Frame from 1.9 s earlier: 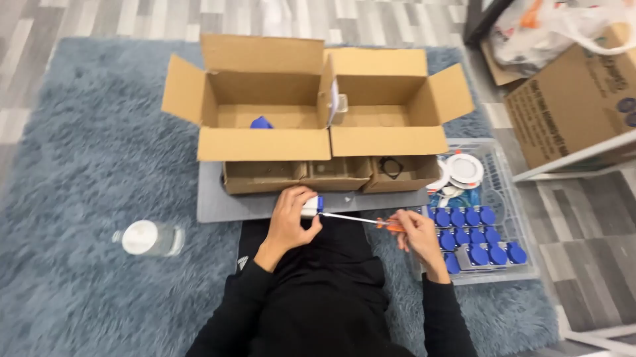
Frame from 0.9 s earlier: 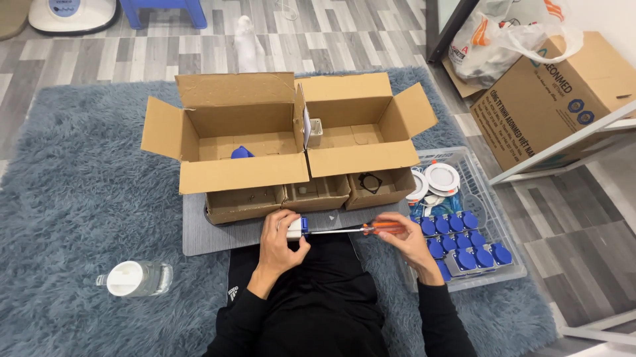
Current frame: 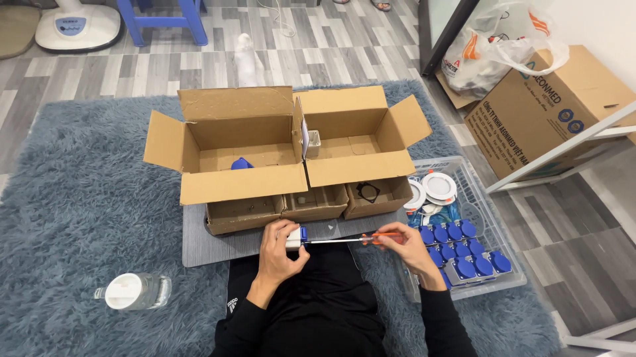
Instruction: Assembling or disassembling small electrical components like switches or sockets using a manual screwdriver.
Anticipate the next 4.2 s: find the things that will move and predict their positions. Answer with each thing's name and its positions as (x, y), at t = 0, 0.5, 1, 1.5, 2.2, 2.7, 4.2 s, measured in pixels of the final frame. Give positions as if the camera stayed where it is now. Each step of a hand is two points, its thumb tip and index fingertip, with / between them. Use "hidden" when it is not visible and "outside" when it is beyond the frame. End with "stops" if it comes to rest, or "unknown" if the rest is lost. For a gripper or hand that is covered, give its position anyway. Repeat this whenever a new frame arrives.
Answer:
left hand: (302, 246)/(298, 226) (302, 245)/(298, 226) (302, 245)/(298, 226) (303, 246)/(299, 226) (307, 243)/(300, 225) (286, 225)/(288, 225) (304, 254)/(301, 241)
right hand: (377, 237)/(377, 229) (378, 236)/(378, 230) (379, 234)/(378, 230) (381, 234)/(379, 231) (389, 238)/(385, 234) (397, 236)/(390, 233) (395, 238)/(389, 232)

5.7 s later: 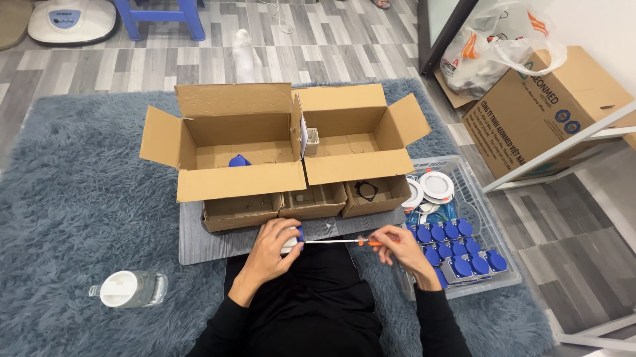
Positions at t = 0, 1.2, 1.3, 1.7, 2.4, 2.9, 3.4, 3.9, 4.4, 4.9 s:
right hand: (378, 233)/(373, 235) (375, 236)/(372, 234) (376, 240)/(376, 233) (380, 232)/(373, 239) (377, 236)/(375, 234) (378, 235)/(374, 236) (379, 236)/(375, 235) (381, 233)/(375, 235) (381, 241)/(375, 241) (387, 251)/(385, 243)

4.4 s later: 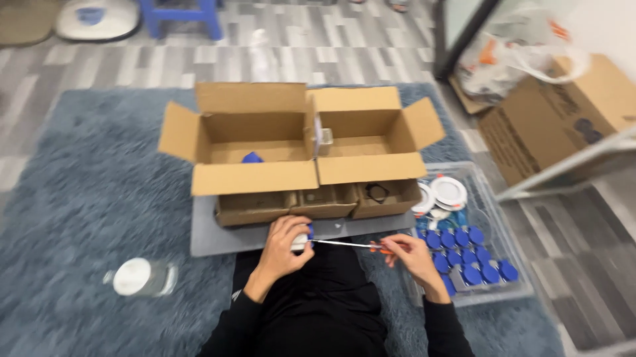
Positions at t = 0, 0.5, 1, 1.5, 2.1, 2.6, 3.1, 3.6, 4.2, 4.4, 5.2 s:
orange-handled screwdriver: (363, 245) (368, 245) (375, 241) (376, 237) (369, 239) (363, 243) stops
left hand: (310, 244)/(309, 234) (308, 243)/(310, 230) (274, 215)/(274, 212) (304, 248)/(301, 227) (308, 246)/(308, 228) (309, 243)/(307, 240) (309, 244)/(309, 239) stops
right hand: (388, 242)/(382, 242) (394, 253)/(392, 244) (401, 251)/(400, 242) (403, 246)/(399, 234) (404, 240)/(398, 233) (396, 240)/(391, 235) (393, 236)/(387, 232) (382, 246)/(384, 236) (380, 248)/(380, 236) (385, 236)/(379, 235) (382, 243)/(384, 228)

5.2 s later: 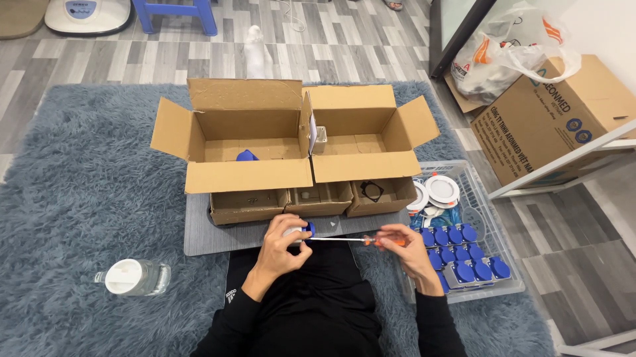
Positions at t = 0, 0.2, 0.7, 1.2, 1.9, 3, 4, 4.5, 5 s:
orange-handled screwdriver: (358, 239) (358, 238) (360, 240) (368, 241) (376, 241) (376, 246) (366, 244) (359, 240) (360, 241)
left hand: (302, 242)/(310, 236) (304, 241)/(311, 237) (305, 241)/(312, 236) (312, 240)/(311, 231) (265, 207)/(262, 209) (309, 250)/(307, 232) (308, 241)/(309, 232) (307, 244)/(311, 234) (305, 246)/(309, 237)
right hand: (380, 240)/(382, 226) (379, 239)/(380, 221) (385, 236)/(379, 228) (395, 243)/(391, 238) (403, 245)/(399, 237) (412, 242)/(407, 236) (394, 234)/(386, 236) (382, 244)/(381, 226) (382, 248)/(384, 237)

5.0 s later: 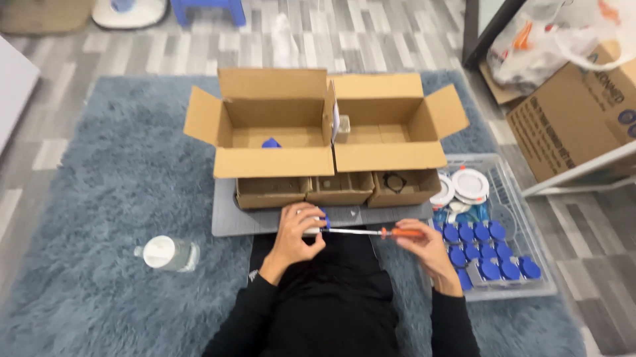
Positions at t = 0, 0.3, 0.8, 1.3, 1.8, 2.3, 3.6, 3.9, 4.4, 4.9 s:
orange-handled screwdriver: (376, 232) (374, 235) (374, 233) (376, 231) (381, 230) (379, 237) (314, 277) stops
blue socket with black core: (325, 221) (323, 222) (324, 221) (325, 220) (321, 221) (320, 223) (320, 225) (312, 225) (310, 223) (308, 216)
left hand: (321, 234)/(325, 226) (320, 233)/(323, 226) (321, 231)/(324, 224) (322, 229)/(324, 224) (325, 227)/(323, 224) (305, 218)/(307, 215) (309, 242)/(324, 226) (310, 245)/(324, 219) (318, 244)/(317, 220) (320, 235)/(315, 211)
right hand: (397, 241)/(400, 229) (401, 227)/(397, 227) (400, 224)/(394, 225) (400, 232)/(400, 228) (407, 237)/(409, 232) (407, 247)/(408, 239) (337, 284)/(332, 273) (335, 281)/(331, 269) (334, 273)/(330, 264) (314, 256)/(314, 238)

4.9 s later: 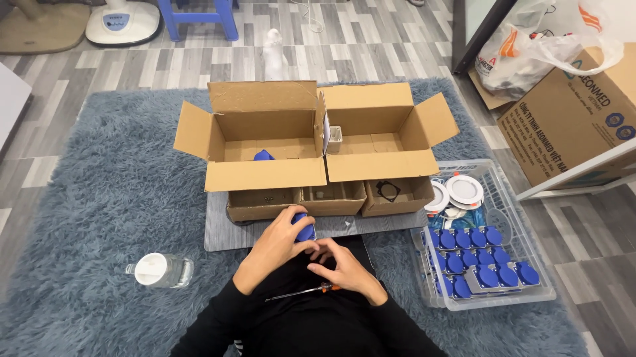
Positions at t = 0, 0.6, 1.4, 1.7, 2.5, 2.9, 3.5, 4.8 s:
orange-handled screwdriver: (310, 291) (310, 291) (310, 291) (310, 291) (311, 298) (346, 261) (334, 247) (331, 249)
blue socket with black core: (304, 228) (317, 250) (290, 236) (287, 237) (272, 229) (266, 231) stops
left hand: (317, 247)/(311, 223) (330, 275)/(320, 252) (307, 252)/(287, 234) (299, 251)/(282, 229) (247, 223)/(268, 215) (251, 222)/(270, 218) (267, 223)/(280, 222) (265, 218)/(277, 224)
right hand: (311, 269)/(311, 250) (335, 245)/(333, 230) (427, 200)/(422, 198) (425, 192)/(418, 189) (327, 301)/(323, 291) (360, 273)/(355, 258) (353, 253)/(350, 246) (351, 261)/(350, 249)

